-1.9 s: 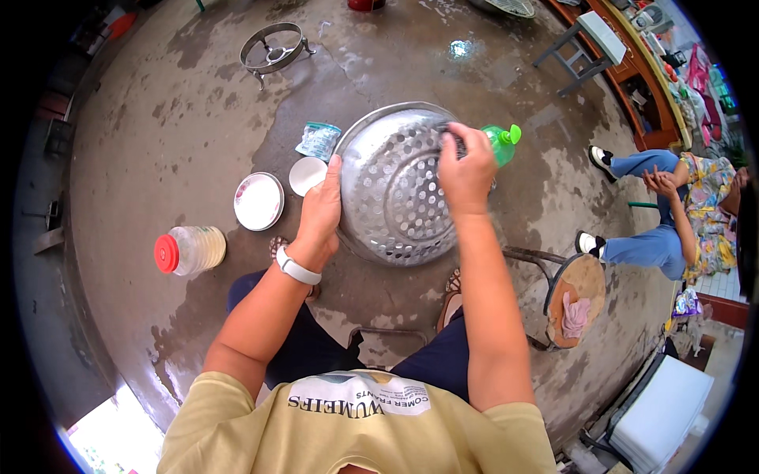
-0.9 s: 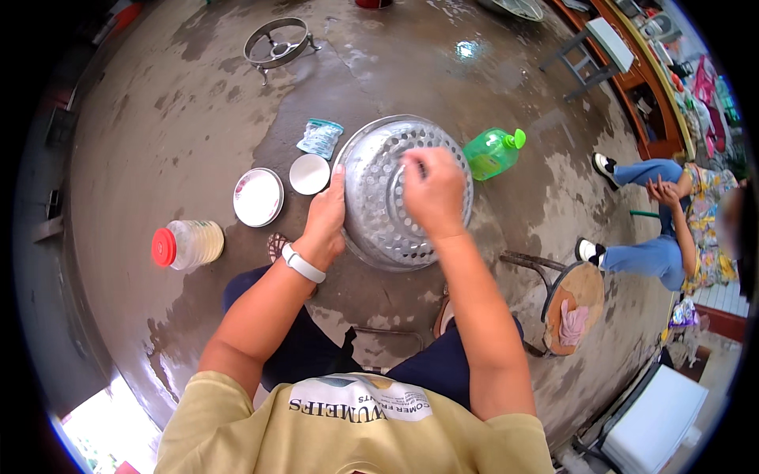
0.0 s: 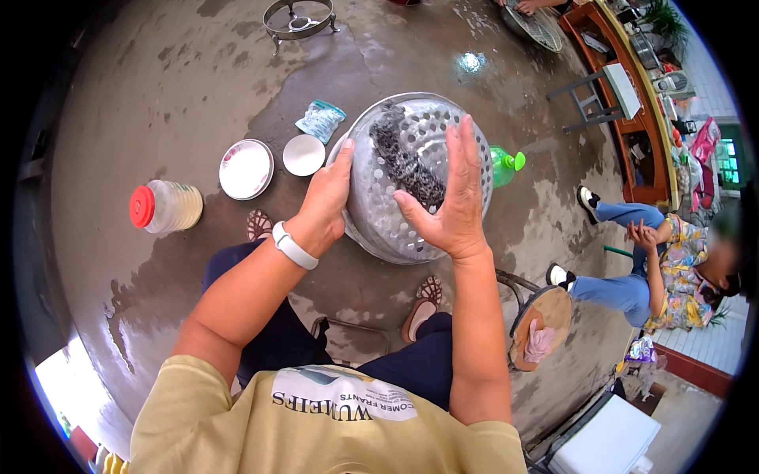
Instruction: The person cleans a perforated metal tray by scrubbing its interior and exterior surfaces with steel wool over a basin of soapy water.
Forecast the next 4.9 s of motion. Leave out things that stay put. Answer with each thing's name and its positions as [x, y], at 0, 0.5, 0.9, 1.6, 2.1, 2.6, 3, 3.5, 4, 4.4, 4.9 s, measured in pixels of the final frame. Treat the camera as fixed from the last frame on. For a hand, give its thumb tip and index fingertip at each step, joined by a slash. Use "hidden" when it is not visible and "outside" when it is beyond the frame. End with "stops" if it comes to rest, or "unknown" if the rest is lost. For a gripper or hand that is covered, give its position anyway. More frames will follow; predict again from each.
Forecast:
perforated metal steamer tray: [419, 178] [413, 185] [415, 177] [404, 186] [394, 166] [396, 167] [402, 157] [407, 159] [395, 157] [389, 158] [398, 158]
steel wool scrubber: [407, 162] [434, 178] [397, 181] [372, 173] [448, 164] [445, 149] [508, 169] [451, 172] [378, 179] [397, 170] [461, 153]
left hand: [346, 141]/[371, 156] [353, 152]/[377, 172] [345, 140]/[365, 156] [343, 152]/[356, 167] [324, 139]/[341, 155] [325, 144]/[349, 149] [321, 137]/[349, 144] [321, 137]/[352, 142] [317, 140]/[348, 140] [312, 140]/[343, 141] [322, 141]/[347, 151]
right hand: [403, 194]/[449, 131] [415, 174]/[439, 154] [412, 196]/[418, 157] [383, 182]/[398, 151] [433, 177]/[456, 156] [447, 159]/[464, 141] [521, 154]/[520, 145] [366, 192]/[363, 168] [392, 194]/[393, 167] [404, 183]/[414, 158] [453, 160]/[477, 146]

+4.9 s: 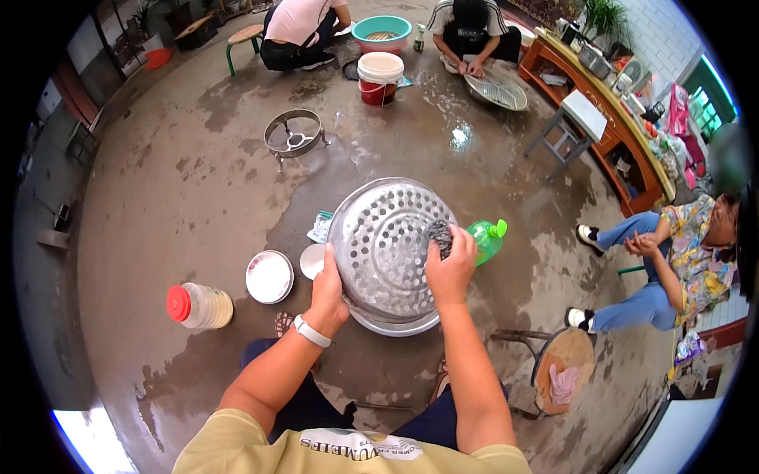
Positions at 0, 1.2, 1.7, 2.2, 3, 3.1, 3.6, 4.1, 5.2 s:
perforated metal steamer tray: [393, 250] [402, 261] [405, 268] [395, 249] [403, 237] [401, 240] [401, 264] [394, 266] [399, 259]
steel wool scrubber: [440, 236] [410, 248] [415, 246] [452, 262] [417, 265] [388, 278] [387, 274] [416, 259] [450, 238]
left hand: [328, 245]/[351, 251] [343, 241]/[363, 248] [342, 244]/[358, 255] [330, 236]/[353, 239] [327, 233]/[354, 232] [326, 236]/[352, 235] [336, 247]/[357, 251] [335, 250]/[356, 254] [336, 245]/[358, 248]
right hand: [435, 243]/[452, 227] [415, 256]/[415, 240] [420, 253]/[422, 238] [453, 270]/[461, 259] [416, 268]/[423, 252] [396, 284]/[393, 268] [396, 280]/[392, 264] [419, 266]/[419, 251] [446, 236]/[452, 222]

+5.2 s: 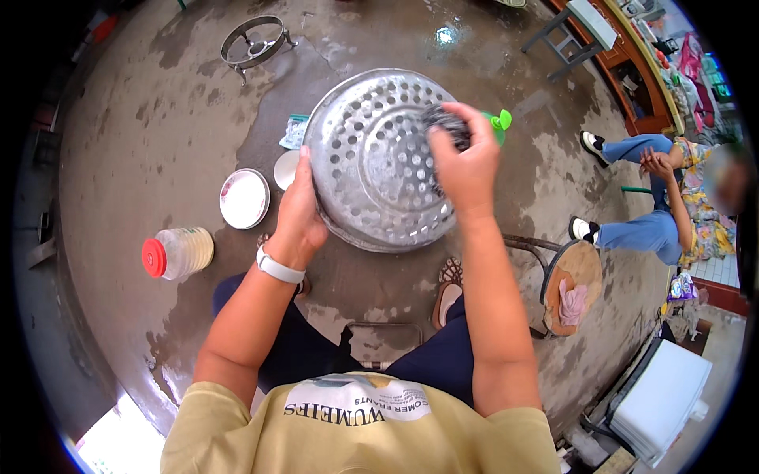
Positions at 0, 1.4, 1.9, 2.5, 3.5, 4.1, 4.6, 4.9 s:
perforated metal steamer tray: [383, 159] [385, 161] [367, 169] [364, 158] [367, 147] [337, 124] [355, 118] [351, 118]
steel wool scrubber: [447, 128] [448, 139] [373, 179] [384, 154] [415, 160] [432, 147] [455, 131] [382, 172]
left hand: [303, 152]/[332, 151] [315, 139]/[338, 152] [305, 146]/[324, 176] [296, 137]/[325, 144] [290, 130]/[321, 144] [253, 132]/[285, 127] [251, 123]/[295, 109] [250, 126]/[292, 109]
right hand: [442, 126]/[449, 108] [438, 139]/[446, 129] [383, 182]/[378, 166] [383, 170]/[387, 134] [420, 168]/[422, 152] [360, 194]/[356, 172] [459, 139]/[458, 119] [391, 180]/[384, 160]

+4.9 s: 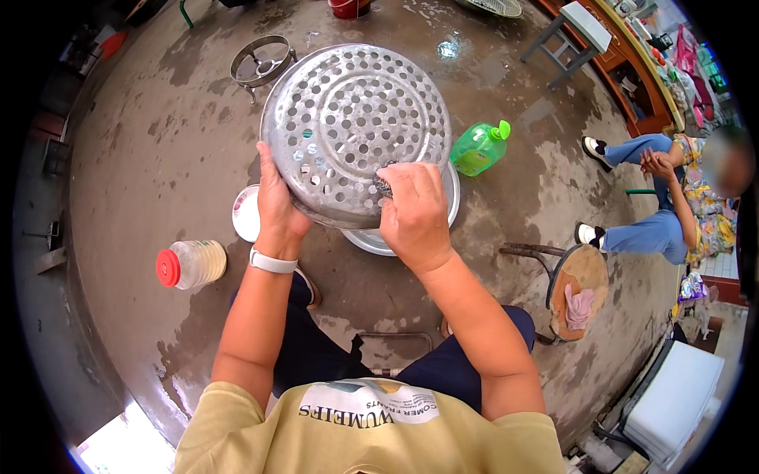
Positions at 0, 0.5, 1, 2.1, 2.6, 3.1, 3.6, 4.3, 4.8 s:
perforated metal steamer tray: [356, 135] [370, 154] [365, 163] [348, 161] [357, 170] [361, 165] [382, 170] [371, 112] [369, 129]
steel wool scrubber: [384, 185] [448, 157] [424, 185] [398, 202] [392, 188] [448, 189] [489, 189] [468, 172] [437, 157]
left hand: [262, 144]/[301, 128] [280, 141]/[319, 134] [290, 146]/[323, 138] [279, 147]/[321, 149] [326, 165]/[357, 176] [275, 145]/[304, 135] [280, 142]/[308, 135] [295, 159]/[325, 138] [280, 156]/[310, 139]
right hand: [394, 192]/[386, 174] [455, 163]/[453, 143] [427, 192]/[431, 174] [401, 204]/[398, 192] [393, 177]/[399, 164] [439, 180]/[441, 165] [486, 152]/[480, 140] [473, 149]/[482, 140] [440, 160]/[448, 140]

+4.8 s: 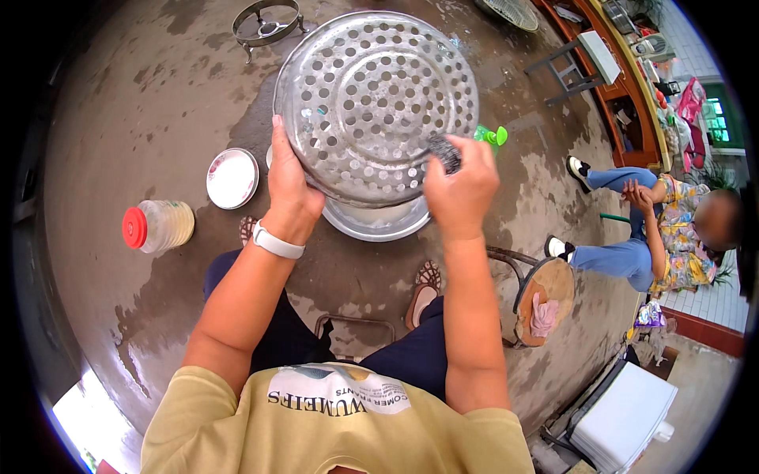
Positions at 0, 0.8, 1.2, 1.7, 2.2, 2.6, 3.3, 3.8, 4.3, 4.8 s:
perforated metal steamer tray: [377, 109] [373, 128] [374, 133] [385, 137] [398, 150] [383, 144] [397, 112] [402, 133] [419, 159] [420, 174]
steel wool scrubber: [444, 150] [426, 165] [433, 165] [462, 157] [443, 177] [473, 182] [511, 164] [439, 138] [427, 136] [361, 156]
left hand: [278, 119]/[312, 108] [286, 120]/[318, 115] [291, 120]/[323, 116] [296, 114]/[332, 116] [353, 134]/[351, 167] [396, 215]/[375, 208] [321, 119]/[332, 118] [338, 136]/[350, 133] [353, 196]/[362, 168] [358, 213]/[368, 191]
right hand: [446, 155]/[459, 137] [424, 178]/[427, 161] [427, 179]/[428, 165] [450, 161]/[456, 143] [455, 150]/[460, 139] [478, 149]/[467, 142] [507, 153]/[514, 140] [431, 149]/[459, 118] [425, 152]/[444, 130] [367, 176]/[372, 148]

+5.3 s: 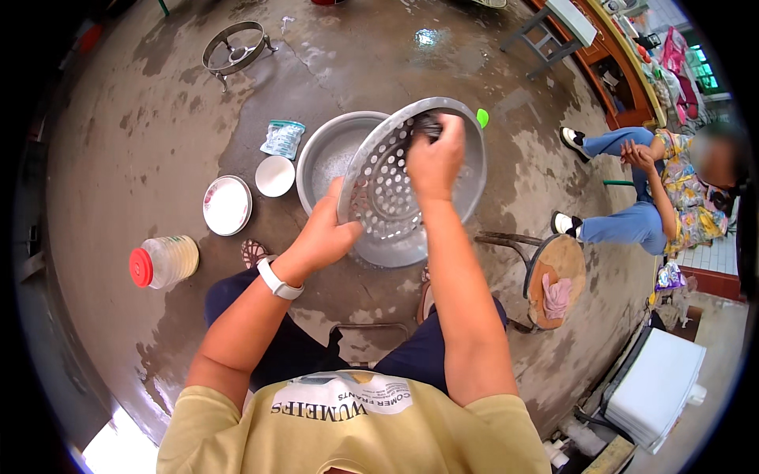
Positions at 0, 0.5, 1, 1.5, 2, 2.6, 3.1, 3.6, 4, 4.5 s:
perforated metal steamer tray: [412, 181] [407, 190] [409, 175] [415, 199] [380, 129] [342, 102] [358, 112] [360, 119] [360, 120] [363, 128]
steel wool scrubber: [427, 127] [386, 147] [353, 163] [415, 134] [327, 177] [387, 154] [319, 189] [366, 185] [379, 186] [334, 200]
left hand: [353, 224]/[361, 182] [350, 226]/[358, 186] [351, 224]/[360, 199] [350, 232]/[363, 208] [308, 159]/[342, 163] [250, 140]/[276, 134] [269, 147]/[287, 139] [282, 139]/[288, 132] [286, 141]/[292, 136] [307, 141]/[306, 138]
right hand: [424, 134]/[436, 122] [389, 154]/[395, 138] [353, 167]/[361, 149] [408, 140]/[417, 129] [322, 182]/[320, 166] [392, 168]/[393, 158] [333, 194]/[335, 181] [376, 189]/[380, 175] [384, 193]/[384, 175] [338, 204]/[345, 193]

